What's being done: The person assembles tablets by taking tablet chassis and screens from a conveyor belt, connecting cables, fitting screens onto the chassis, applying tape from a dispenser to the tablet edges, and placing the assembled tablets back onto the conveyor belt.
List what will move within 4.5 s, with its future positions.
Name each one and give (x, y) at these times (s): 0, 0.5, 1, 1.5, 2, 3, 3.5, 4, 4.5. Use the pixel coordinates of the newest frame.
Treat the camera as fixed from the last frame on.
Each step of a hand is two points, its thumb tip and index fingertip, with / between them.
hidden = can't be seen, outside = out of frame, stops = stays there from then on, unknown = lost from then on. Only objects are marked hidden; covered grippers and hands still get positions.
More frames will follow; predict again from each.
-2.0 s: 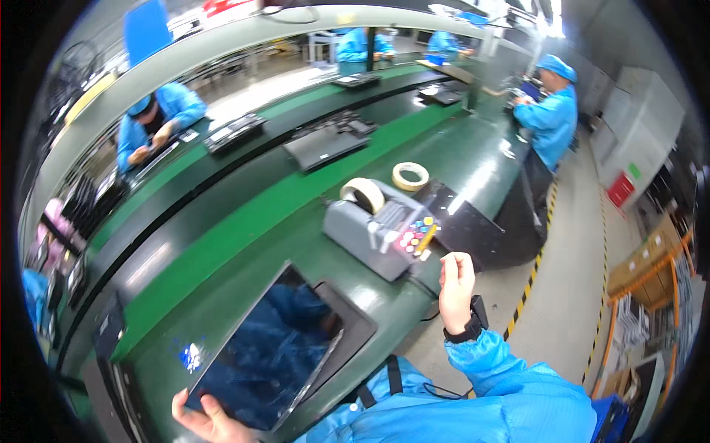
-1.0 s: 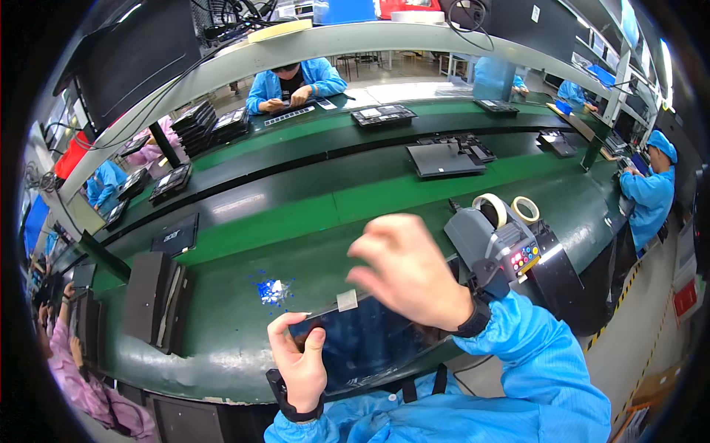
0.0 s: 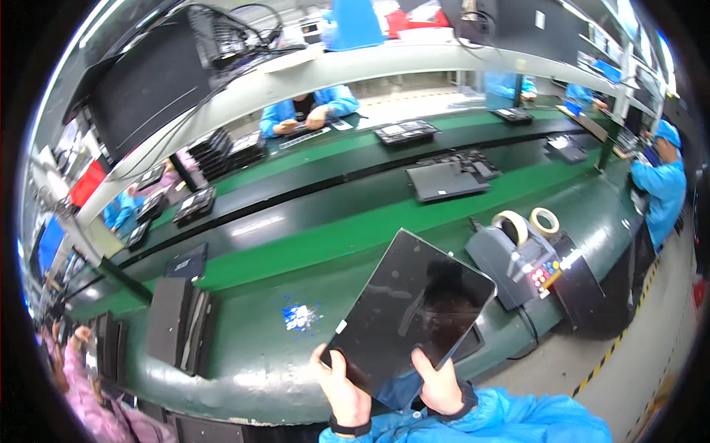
black tablet: (405, 316) (435, 333) (455, 326) (470, 331) (467, 329) (462, 310) (358, 348) (309, 329) (294, 313)
tablet screen with silver back: (446, 182) (446, 182) (446, 182) (446, 182) (446, 182) (446, 182) (446, 182) (446, 182) (352, 188)
tablet chassis with circuit board: (466, 164) (466, 164) (466, 164) (466, 164) (466, 164) (466, 164) (466, 164) (466, 164) (381, 164)
small piece of masking tape: (341, 327) (374, 393) (380, 400) (386, 407) (385, 403) (387, 355) (387, 334) hidden hidden
small piece of masking tape: hidden (548, 293) (545, 293) (448, 297) (450, 295) (349, 332) (261, 361) hidden hidden
left hand: (331, 350)/(323, 343) (354, 344)/(356, 332) (348, 341)/(348, 326) (372, 349)/(361, 331) (375, 338)/(367, 323) (341, 366)/(323, 354) (250, 390)/(247, 380) (238, 422)/(239, 414) (235, 411)/(240, 405)
right hand: (414, 357)/(407, 346) (438, 364)/(432, 361) (554, 290)/(548, 295) (442, 306)/(455, 304) (449, 290)/(439, 291) (463, 296)/(455, 304) (455, 232)/(451, 236) (444, 179)/(458, 184) (420, 172)/(422, 185)

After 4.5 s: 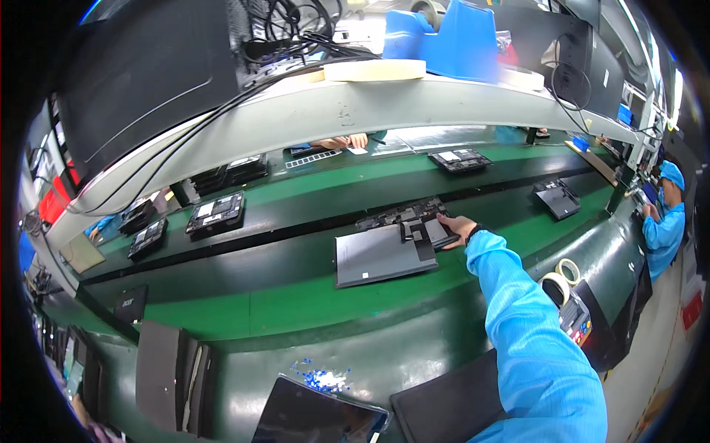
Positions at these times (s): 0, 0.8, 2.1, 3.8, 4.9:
black tablet: (319, 415) (286, 326) (214, 330) stops
tablet screen with silver back: (383, 255) (417, 389) (445, 429) (463, 425) (393, 405)
tablet chassis with circuit board: (416, 223) (477, 320) (480, 382) stops
left hand: outside (233, 318)/(234, 314) outside (418, 401)/(408, 399) (382, 380)/(396, 377)
right hand: (438, 214)/(438, 228) (524, 283)/(507, 291) (525, 376)/(529, 369) (501, 397)/(491, 400) outside

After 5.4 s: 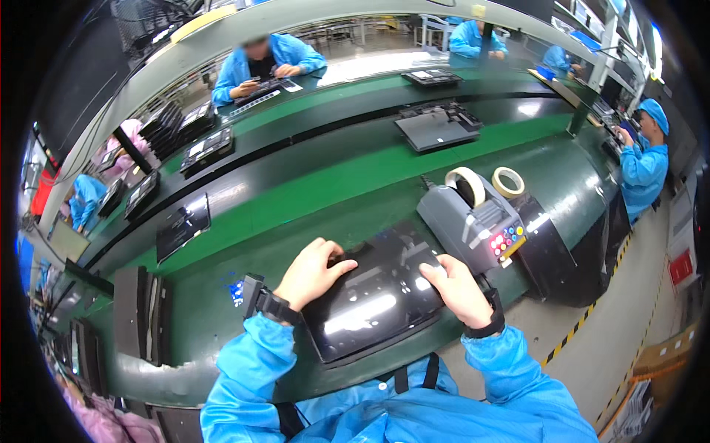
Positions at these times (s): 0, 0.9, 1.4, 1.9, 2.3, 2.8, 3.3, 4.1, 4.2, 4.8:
tablet screen with silver back: (372, 290) (369, 295) (347, 312) (354, 313) (366, 319) (355, 343) (365, 343) (368, 275) (367, 271) (360, 313)
small piece of masking tape: (506, 262) (506, 262) (506, 262) (517, 269) (547, 250) (323, 301) (330, 311) (299, 297) (300, 305) (340, 384)
left hand: (341, 258)/(328, 254) (316, 311)/(304, 325) (282, 322)/(250, 292) (267, 329)/(253, 310) (295, 326)/(282, 309) (298, 331)/(279, 313) (304, 334)/(285, 315) (299, 328)/(289, 317) (300, 345)/(296, 329) (295, 306)/(301, 285)
right hand: (424, 266)/(420, 269) (424, 265)/(439, 265) (420, 272)/(423, 270) (520, 266)/(515, 268) (542, 249)/(538, 252) (322, 284)/(330, 270) (339, 333)/(342, 317) (392, 287)/(384, 279) (391, 286)/(383, 284) (403, 319)/(393, 315)

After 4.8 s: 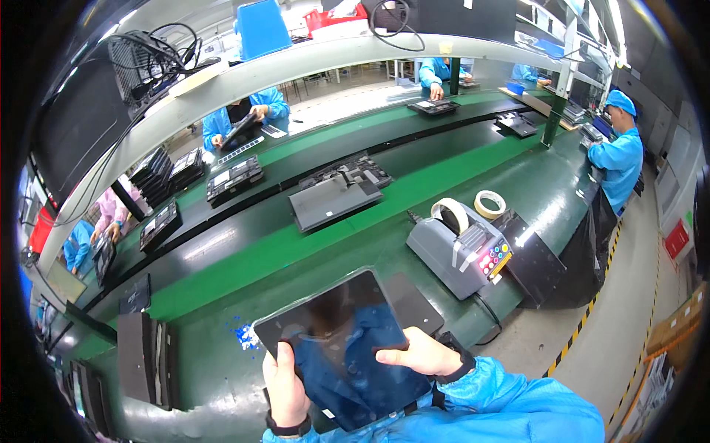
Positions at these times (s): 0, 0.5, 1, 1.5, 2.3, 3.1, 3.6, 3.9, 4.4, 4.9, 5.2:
tablet screen with silver back: (342, 349) (355, 350) (358, 364) (359, 362) (325, 368) (359, 184) (331, 205) stops
tablet screen with silver back: (333, 202) (333, 202) (333, 202) (333, 202) (333, 202) (333, 202) (228, 238) (219, 248) (190, 360) (369, 381) (367, 385)
tablet chassis with circuit board: (357, 175) (357, 175) (357, 175) (357, 175) (357, 175) (357, 175) (259, 206) (265, 211) (293, 261) (368, 321) (368, 321)
small piece of masking tape: (328, 413) (338, 418) (348, 422) (347, 424) hidden hidden hidden hidden hidden hidden hidden
small piece of masking tape: (496, 279) (489, 276) (392, 311) (383, 311) (345, 312) hidden hidden hidden hidden hidden hidden
left hand: (280, 347)/(284, 328) (290, 345)/(295, 329) (300, 359)/(303, 345) (296, 361)/(299, 346) (275, 354)/(280, 340) (231, 342)/(234, 337) (236, 339)/(240, 335) (232, 342)/(232, 338) (202, 359)/(233, 345) (315, 411)/(321, 398) (303, 411)/(296, 399)
right hand: (379, 352)/(372, 349) (501, 272)/(493, 278) (393, 313)/(404, 306) (404, 296)/(402, 297) (344, 332)/(348, 336) (424, 175)/(423, 180) (305, 192)/(324, 196) (308, 192)/(319, 205) (361, 225)/(359, 244) (445, 310)/(453, 311) (420, 358)/(413, 357)

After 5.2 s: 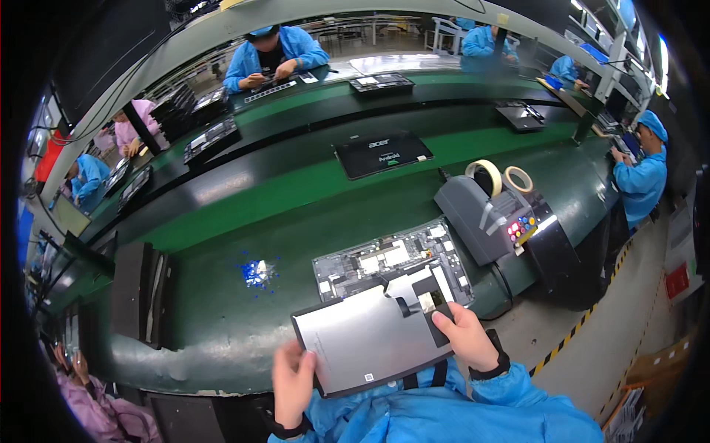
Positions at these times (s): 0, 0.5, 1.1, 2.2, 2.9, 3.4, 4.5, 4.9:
tablet screen with silver back: (375, 338) (365, 339) (364, 340) (365, 335) (294, 271) (395, 283) stops
tablet chassis with circuit board: (390, 266) (390, 266) (390, 266) (390, 266) (390, 266) (390, 266) (387, 292) hidden
left hand: (306, 355)/(300, 341) (320, 304)/(320, 306) (325, 305)/(317, 308) (257, 280)/(244, 277) (316, 234)/(333, 250) (391, 245)/(369, 236) (330, 293)/(317, 304) (323, 275)/(309, 276)
right hand: (435, 317)/(427, 316) (423, 315)/(416, 316) (421, 314)/(414, 313) (426, 311)/(419, 310) (359, 346)/(352, 363) (456, 257)/(453, 247) (448, 251)/(460, 253) (455, 247)/(461, 250)

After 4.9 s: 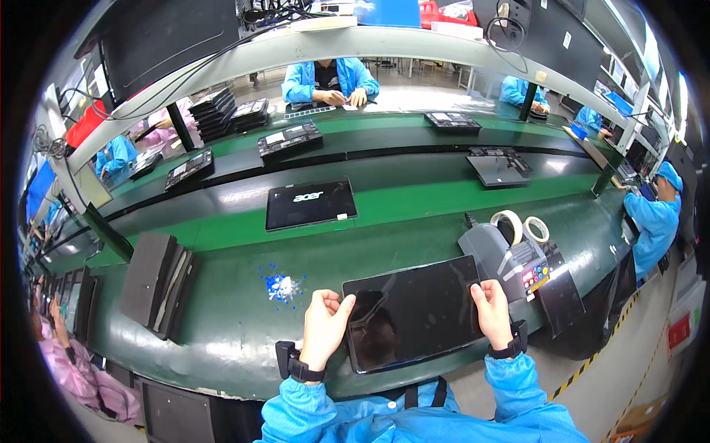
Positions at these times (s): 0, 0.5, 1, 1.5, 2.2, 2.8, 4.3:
tablet screen with silver back: (414, 313) (418, 316) (397, 317) (406, 353) (396, 358) (391, 293) (378, 342)
small piece of masking tape: (530, 297) (529, 296) (528, 295) (420, 313) (371, 312) (312, 280) hidden
left hand: (351, 298)/(336, 297) (350, 308)/(335, 281) (297, 330)/(287, 309) (343, 336)/(332, 317) (335, 336)/(324, 318) (291, 304)/(288, 290) (330, 321)/(330, 296)
right hand: (475, 287)/(479, 290) (492, 295)/(495, 288) (535, 296)/(525, 302) (439, 332)/(448, 315) (378, 331)/(381, 316) (443, 349)/(454, 335) (417, 320)/(412, 312)

